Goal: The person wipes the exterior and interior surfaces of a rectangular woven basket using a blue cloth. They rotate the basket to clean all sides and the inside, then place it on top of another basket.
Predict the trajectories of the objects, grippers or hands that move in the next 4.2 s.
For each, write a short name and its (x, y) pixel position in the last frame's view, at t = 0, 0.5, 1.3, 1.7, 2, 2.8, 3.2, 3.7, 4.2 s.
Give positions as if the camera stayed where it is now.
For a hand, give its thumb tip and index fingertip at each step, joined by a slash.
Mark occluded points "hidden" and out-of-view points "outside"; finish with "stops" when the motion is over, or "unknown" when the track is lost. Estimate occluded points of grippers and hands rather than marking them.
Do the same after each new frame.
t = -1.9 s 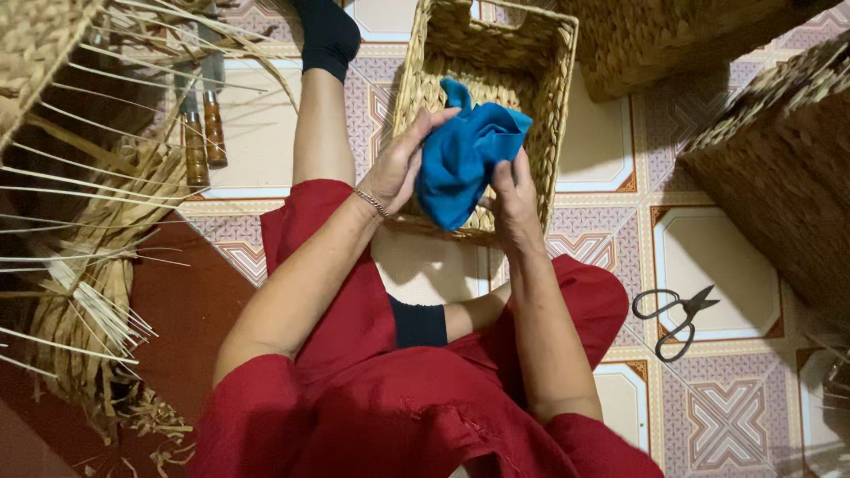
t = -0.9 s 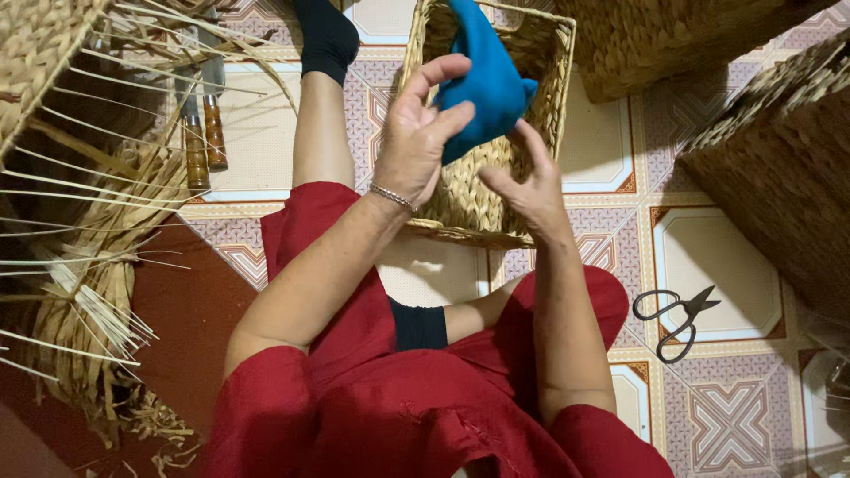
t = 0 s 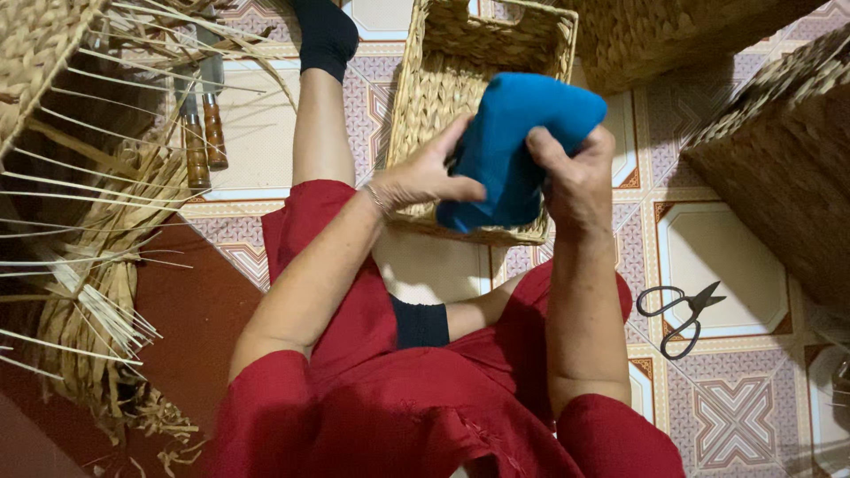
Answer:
blue cloth: (515, 143) (502, 146) (428, 225) (526, 237) (590, 258) (528, 198) (561, 125) (532, 183) (551, 147)
small rectangular woven basket: (481, 113) (481, 113) (477, 150) (474, 159) (471, 167) (468, 153) stops
left hand: (476, 182)/(483, 116) (494, 195)/(481, 133) (388, 200)/(378, 176) (384, 200)/(373, 169) (465, 250)/(466, 235) (465, 265)/(441, 266) (467, 266)/(446, 264) stops
right hand: (532, 136)/(530, 123) (480, 183)/(537, 123) (439, 267)/(445, 226) (545, 267)/(544, 237) (597, 264)/(605, 245) (522, 229)/(548, 189) (558, 107)/(581, 78) (525, 221)/(550, 173) (549, 178)/(575, 135)

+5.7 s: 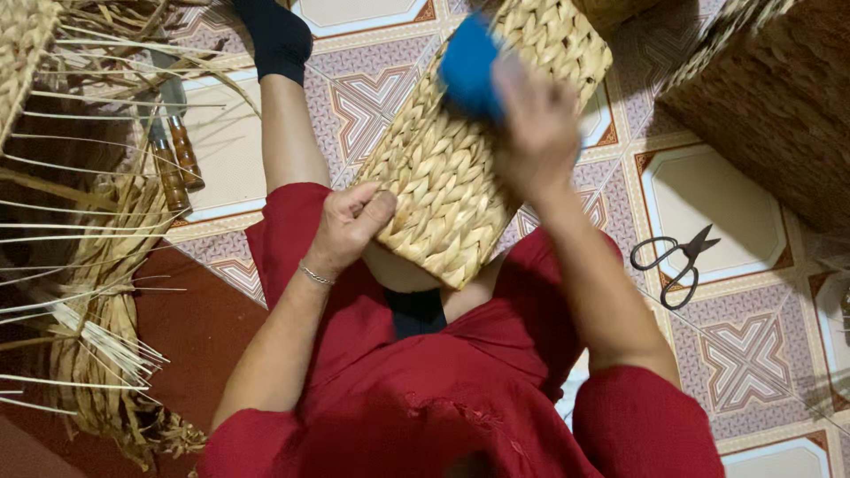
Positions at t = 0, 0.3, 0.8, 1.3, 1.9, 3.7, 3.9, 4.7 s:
blue cloth: (473, 69) (550, 3) (431, 100) (395, 134) outside (603, 56) (378, 143) outside
small rectangular woven basket: (478, 139) (459, 130) (462, 115) (458, 107) (455, 115) (426, 115) (436, 104) (412, 127)
left hand: (389, 200)/(384, 214) (354, 170)/(362, 195) (345, 158)/(367, 179) (334, 146)/(361, 167) (346, 159)/(367, 174) (315, 140)/(327, 147) (300, 135)/(325, 150) (307, 143)/(330, 151)
right hand: (514, 100)/(501, 63) (554, 29)/outside (471, 106)/(447, 89) (431, 154)/(402, 130) outside (550, 22)/(537, 10) (403, 163)/(391, 140) (468, 23)/outside

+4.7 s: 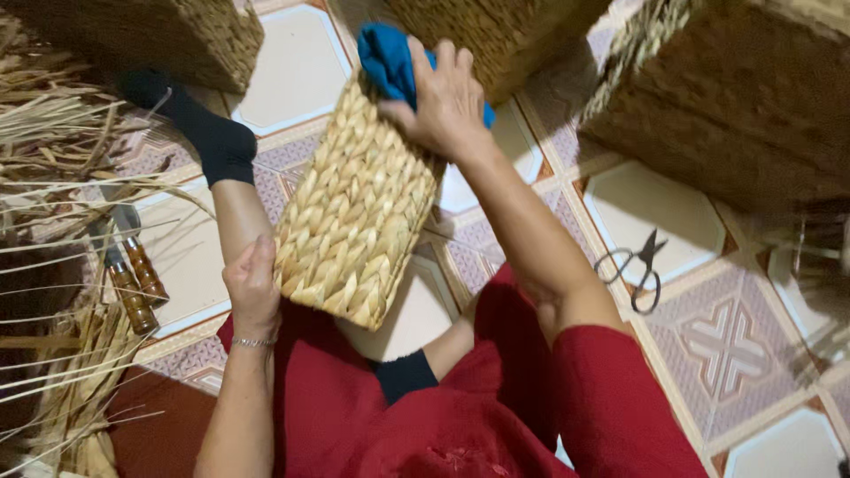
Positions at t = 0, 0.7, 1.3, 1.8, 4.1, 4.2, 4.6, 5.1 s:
blue cloth: (396, 66) (343, 162) (341, 247) (493, 187) hidden hidden outside (604, 163)
small rectangular woven basket: (361, 199) (378, 175) (373, 186) (390, 205) hidden hidden hidden hidden
left hand: (264, 238)/(288, 238) (282, 232)/(302, 239) (263, 245)/(286, 249) (292, 267)/(310, 262) (833, 25)/outside (804, 30)/outside (752, 21)/outside (532, 198)/(526, 174)
right hand: (390, 105)/(413, 42) (371, 165)/(349, 137) (377, 262)/(357, 237) (490, 197)/(502, 180) unknown

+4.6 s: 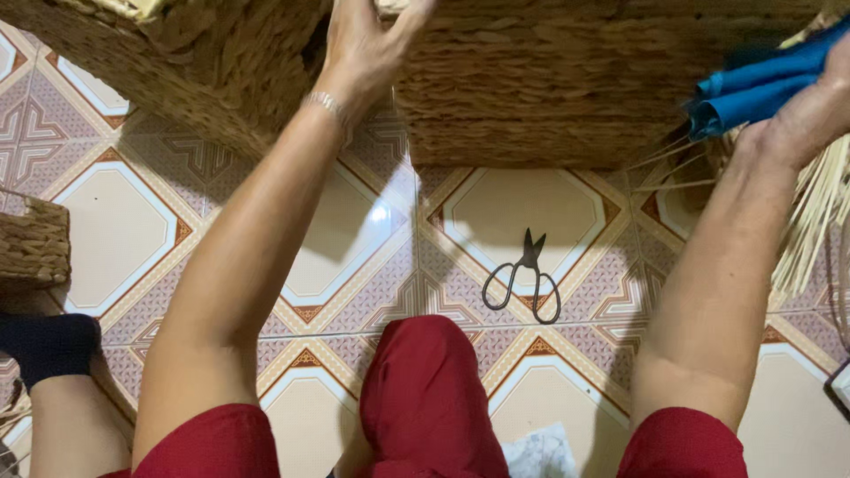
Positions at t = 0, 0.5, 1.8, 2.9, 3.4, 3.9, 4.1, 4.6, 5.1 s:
blue cloth: (760, 90) (436, 181) (332, 241) (256, 252) (213, 165) (217, 154) (217, 183) (181, 263) (117, 357)
small rectangular woven basket: (31, 246) (31, 246) (5, 211) (176, 178) (201, 259) (202, 233) (226, 257) (223, 253) (212, 220)
left hand: (434, 20)/outside (388, 243)/(379, 217) (56, 266)/outside outside (142, 443)/(68, 443) outside/(1, 317) (90, 328)/(128, 352) (67, 339)/(103, 370) (3, 318)/(77, 341)
right hand: outside/(844, 32) (462, 201)/(444, 163) (327, 246)/(321, 225) (232, 223)/(238, 203) (219, 191)/(219, 173) (230, 159)/(192, 122) (241, 201)/(208, 157) (251, 270)/(174, 252) (139, 420)/(94, 373)

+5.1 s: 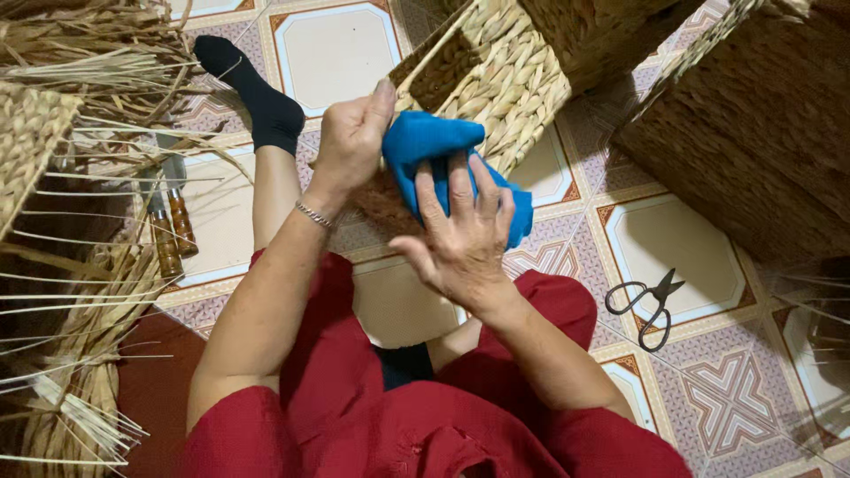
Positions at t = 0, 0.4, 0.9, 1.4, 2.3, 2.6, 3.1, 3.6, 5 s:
blue cloth: (445, 166) (534, 27) (410, 161) (484, 47) (424, 122) (450, 60) (405, 149) (479, 71) (175, 219)
small rectangular woven basket: (465, 113) (429, 119) (440, 89) (426, 109) (435, 82) (420, 105) (433, 86) (356, 153) (314, 173)
left hand: (388, 85)/(388, 135) (395, 95)/(384, 140) (362, 72)/(367, 123) (381, 73)/(376, 136) (366, 62)/(372, 105) (351, 72)/(342, 117) (347, 61)/(352, 110) (235, 140)/(251, 148) (153, 118)/(161, 164)
right hand: (408, 221)/(435, 166) (528, 37)/outside (429, 187)/(409, 159) (480, 85)/(482, 44) (443, 153)/(426, 123) (473, 70)/(469, 43) (421, 180)/(404, 149) (499, 54)/(499, 6) (182, 297)/(167, 224)

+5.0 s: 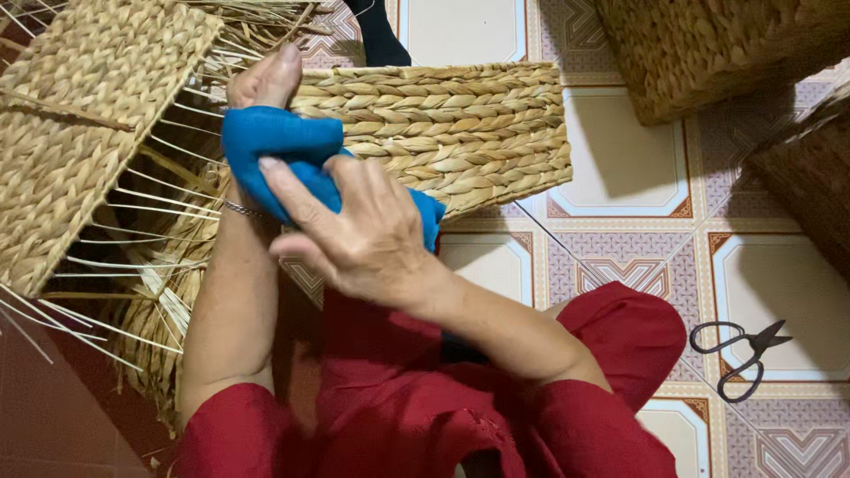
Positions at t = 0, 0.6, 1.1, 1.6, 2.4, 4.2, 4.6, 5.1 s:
blue cloth: (299, 166) (497, 93) (343, 153) (569, 109) (584, 130) (576, 186) (328, 225) (601, 156)
small rectangular woven basket: (425, 139) (417, 146) (432, 158) (421, 155) (434, 175) (435, 171) (438, 173) (441, 187)
left hand: (288, 55)/(284, 103) (290, 46)/(293, 93) (298, 69)/(291, 112) (300, 61)/(292, 112) (317, 87)/(313, 129) (308, 96)/(318, 111) (303, 99)/(290, 140) (312, 99)/(303, 146)
right hand: (289, 243)/(293, 170) (482, 120)/(502, 91) (343, 188)/(336, 147) (556, 119)/(580, 86) (581, 141)/(608, 113) (564, 196)/(587, 175) (333, 251)/(330, 225) (600, 158)/(627, 137)

